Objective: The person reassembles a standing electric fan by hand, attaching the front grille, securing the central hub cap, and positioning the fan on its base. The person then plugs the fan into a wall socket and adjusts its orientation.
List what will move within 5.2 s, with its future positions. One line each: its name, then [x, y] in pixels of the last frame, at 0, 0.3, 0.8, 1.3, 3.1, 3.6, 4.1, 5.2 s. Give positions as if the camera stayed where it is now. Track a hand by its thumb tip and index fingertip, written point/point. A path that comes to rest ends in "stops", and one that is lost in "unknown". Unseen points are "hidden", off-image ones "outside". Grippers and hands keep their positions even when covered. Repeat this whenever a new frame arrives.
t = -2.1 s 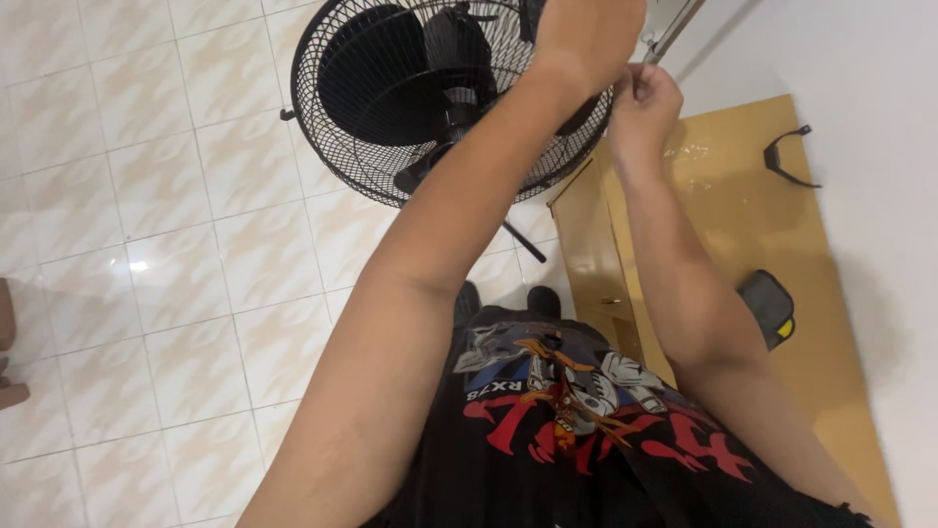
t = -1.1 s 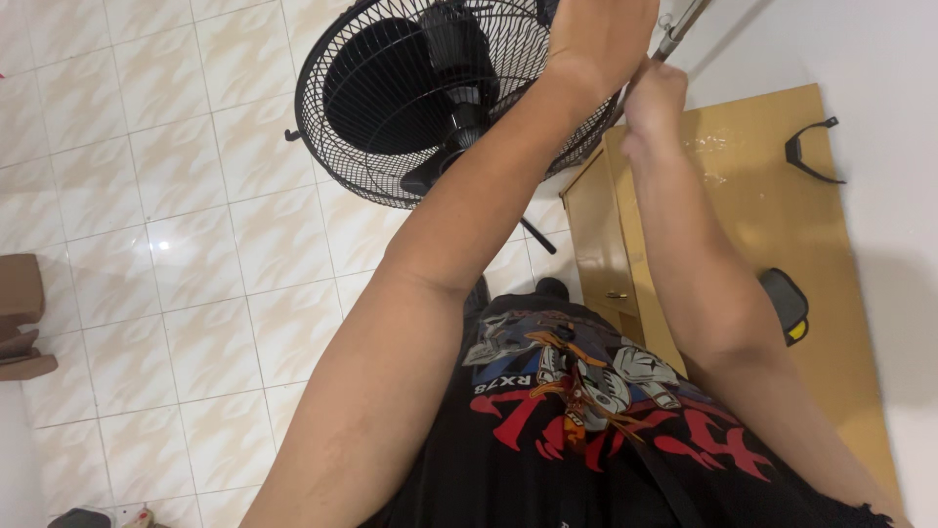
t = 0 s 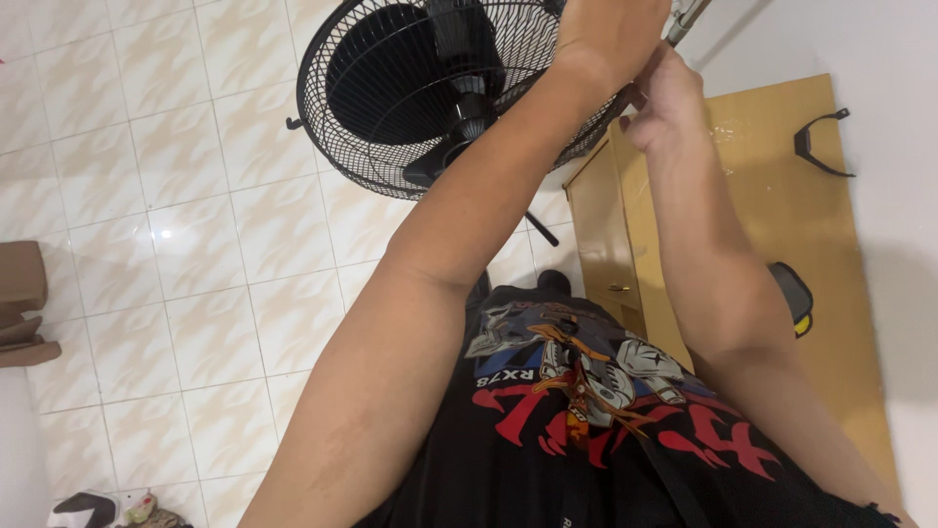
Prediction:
black standing fan with wire grille: [457, 82] [458, 81] [461, 82] [475, 68] [437, 53] [453, 43] [494, 51] [494, 65]
left hand: [633, 20]/[632, 19] [638, 16]/[638, 16] [635, 18]/[634, 18] [600, 97]/[606, 69] [410, 149]/[297, 87] [416, 135]/[318, 85] [412, 140]/[320, 87] [332, 101]/[339, 112]
right hand: [648, 46]/[637, 59] [645, 42]/[633, 59] [645, 49]/[635, 57] [644, 49]/[653, 34] [326, 24]/[349, 34] unknown

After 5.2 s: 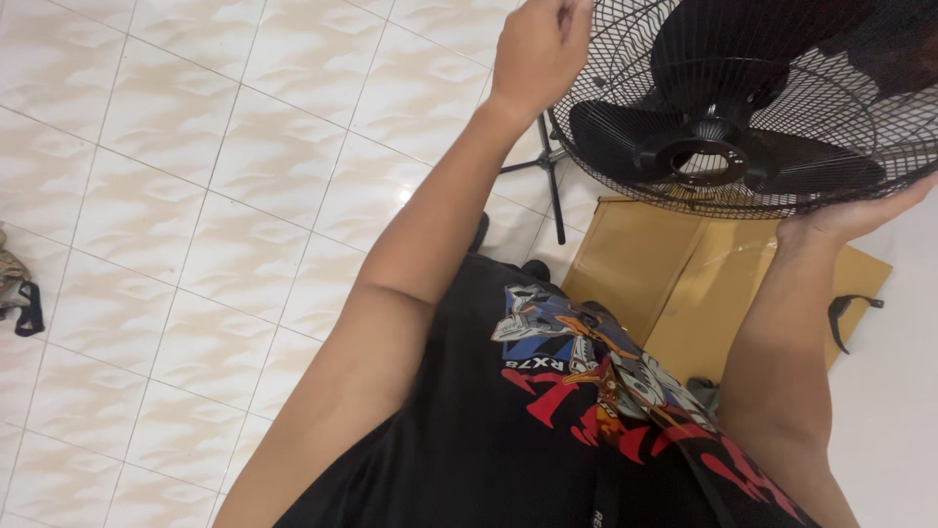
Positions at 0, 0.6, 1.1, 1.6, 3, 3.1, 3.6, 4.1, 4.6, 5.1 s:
black standing fan with wire grille: [740, 91] [742, 90] [742, 90] [741, 92] [730, 116] [727, 119] [710, 129] [715, 127] [717, 124] [724, 124]
left hand: [586, 7]/[576, 22] outside/[587, 3] outside/[585, 8] outside/[593, 4] [566, 155]/[571, 144] [565, 153]/[569, 143] [566, 161]/[570, 152] [593, 185]/[556, 140] [634, 179]/[613, 156] [633, 170]/[591, 130]
right hand: [930, 188]/[904, 129] [925, 194]/[906, 136] [933, 187]/[905, 143] [933, 188]/[904, 139] [808, 237]/[769, 170] [798, 239]/[755, 173] [719, 195]/[675, 135] [713, 197]/[674, 144] [709, 211]/[675, 156] [709, 211]/[671, 152]

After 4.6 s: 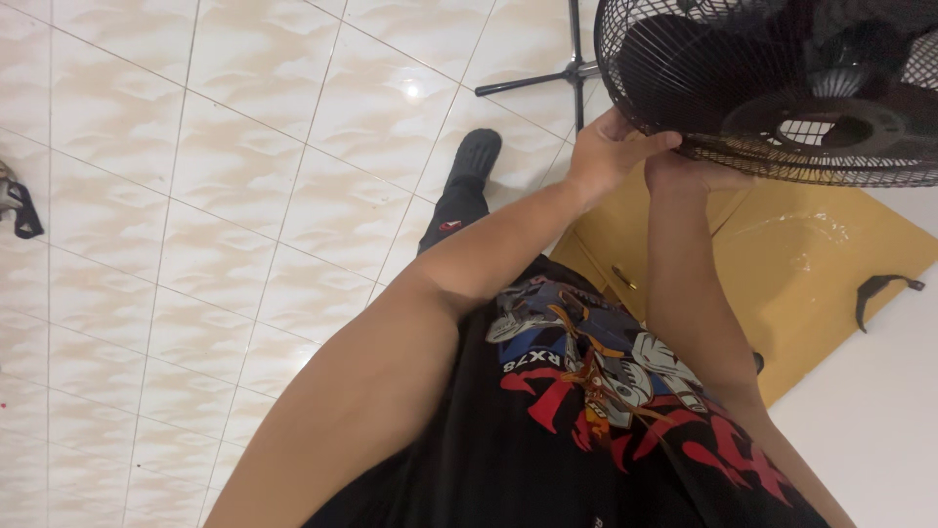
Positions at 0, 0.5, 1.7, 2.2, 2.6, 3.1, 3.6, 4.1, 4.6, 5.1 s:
black standing fan with wire grille: [799, 70] [808, 72] [829, 54] [822, 61] [798, 63] [790, 60] [787, 56] [790, 41] [789, 29] [793, 29]
left hand: [675, 138]/[654, 98] [676, 129]/[632, 63] [655, 90]/[621, 61] [584, 56]/[598, 38] [589, 83]/[590, 82] [592, 73]/[599, 79] [583, 73]/[595, 78] [739, 224]/[783, 166] [735, 187]/[774, 140] [735, 185]/[779, 141]
right hand: [757, 181]/[732, 104] [758, 179]/[728, 96] outside outside outside [876, 199]/[834, 153] [874, 205]/[805, 172] [767, 182]/[717, 147] [750, 174]/[735, 146] [787, 201]/[743, 153]

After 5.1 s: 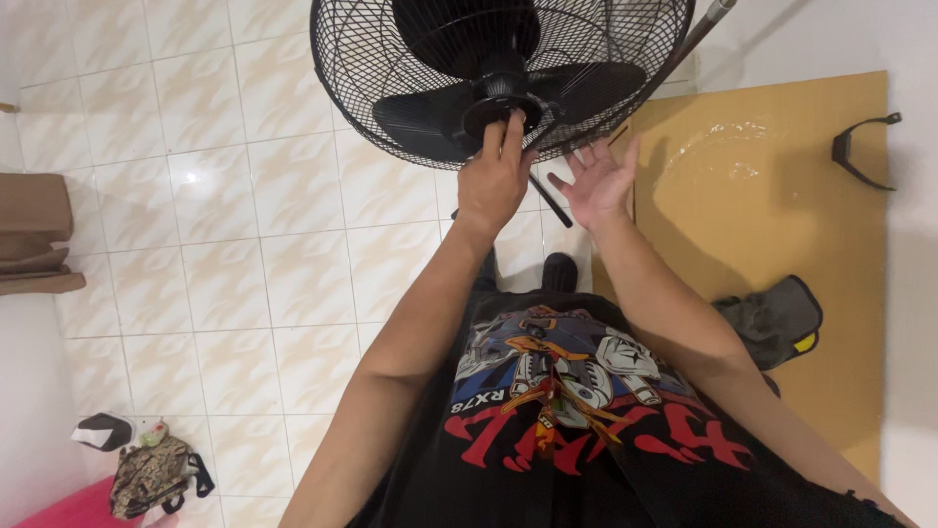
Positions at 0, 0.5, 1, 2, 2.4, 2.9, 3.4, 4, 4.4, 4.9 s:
left hand: [533, 155]/[518, 113] [534, 154]/[522, 111] [533, 152]/[522, 109] [525, 152]/[523, 108] [520, 162]/[525, 110] [522, 143]/[515, 102] [509, 129]/[506, 110] [510, 131]/[504, 109] [511, 132]/[508, 107] [507, 132]/[500, 104]
right hand: [634, 139]/[590, 131] [622, 124]/[588, 121] [591, 145]/[589, 143] [550, 136]/[547, 140] [534, 124]/[529, 123] [524, 119]/[517, 116] [502, 127]/[503, 109] [503, 126]/[497, 113] [501, 122]/[493, 105] [499, 127]/[497, 113]

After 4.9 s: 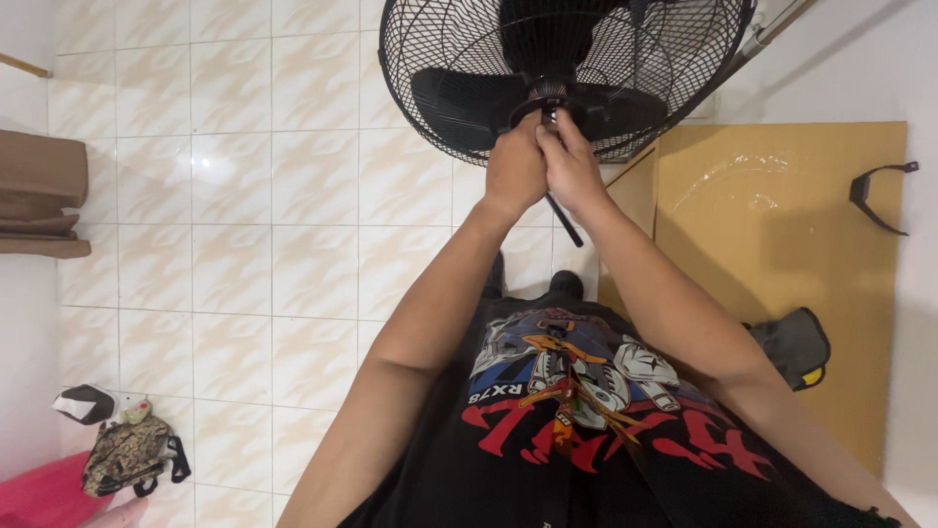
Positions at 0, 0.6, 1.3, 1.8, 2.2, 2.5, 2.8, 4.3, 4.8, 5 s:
round black hub cap with logo: hidden [775, 426] [775, 426] [720, 390] [705, 275] [714, 243] [652, 218] [537, 147] stops
left hand: [549, 134]/[545, 108] [552, 192]/[559, 151] [652, 325]/[666, 311] [664, 317]/[676, 303] [678, 300]/[697, 263] [667, 295]/[685, 271] [622, 274]/[630, 265] [531, 186]/[537, 169] [531, 185]/[537, 169] [526, 181]/[532, 162]
right hand: [542, 130]/[539, 117] [543, 197]/[546, 157] [722, 375]/[756, 376] [683, 373]/[731, 385] [702, 269]/[676, 247] [744, 250]/[677, 206] [702, 207]/[618, 179] [562, 189]/[575, 159] [568, 183]/[578, 172] [573, 179]/[578, 164]

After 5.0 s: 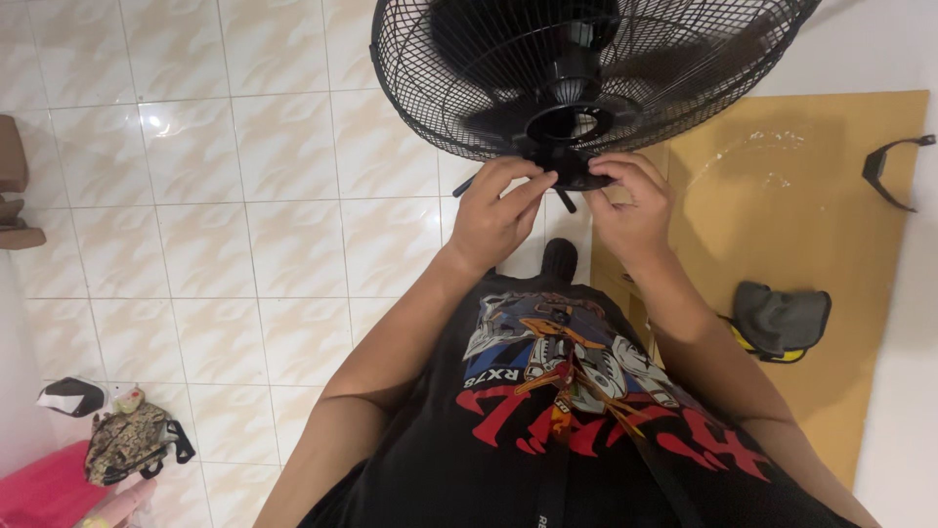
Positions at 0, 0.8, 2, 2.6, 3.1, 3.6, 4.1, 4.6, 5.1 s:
black standing fan with wire grille: [580, 54] [580, 54] hidden hidden [598, 16] [599, 10] [605, 25] [593, 32] [593, 33]
round black hub cap with logo: [572, 169] [581, 124] [575, 110] [580, 112] [576, 110] [585, 107] [595, 111] [576, 121] [567, 133]
left hand: [542, 190]/[552, 174] [549, 134]/[548, 106] unknown
right hand: [589, 180]/[596, 165] [583, 143]/[622, 113] [580, 119]/[625, 87] [552, 125]/[606, 90] [545, 125]/[603, 89] [555, 118]/[608, 84] [562, 191]/[586, 208] [563, 174]/[580, 181] [790, 21]/outside

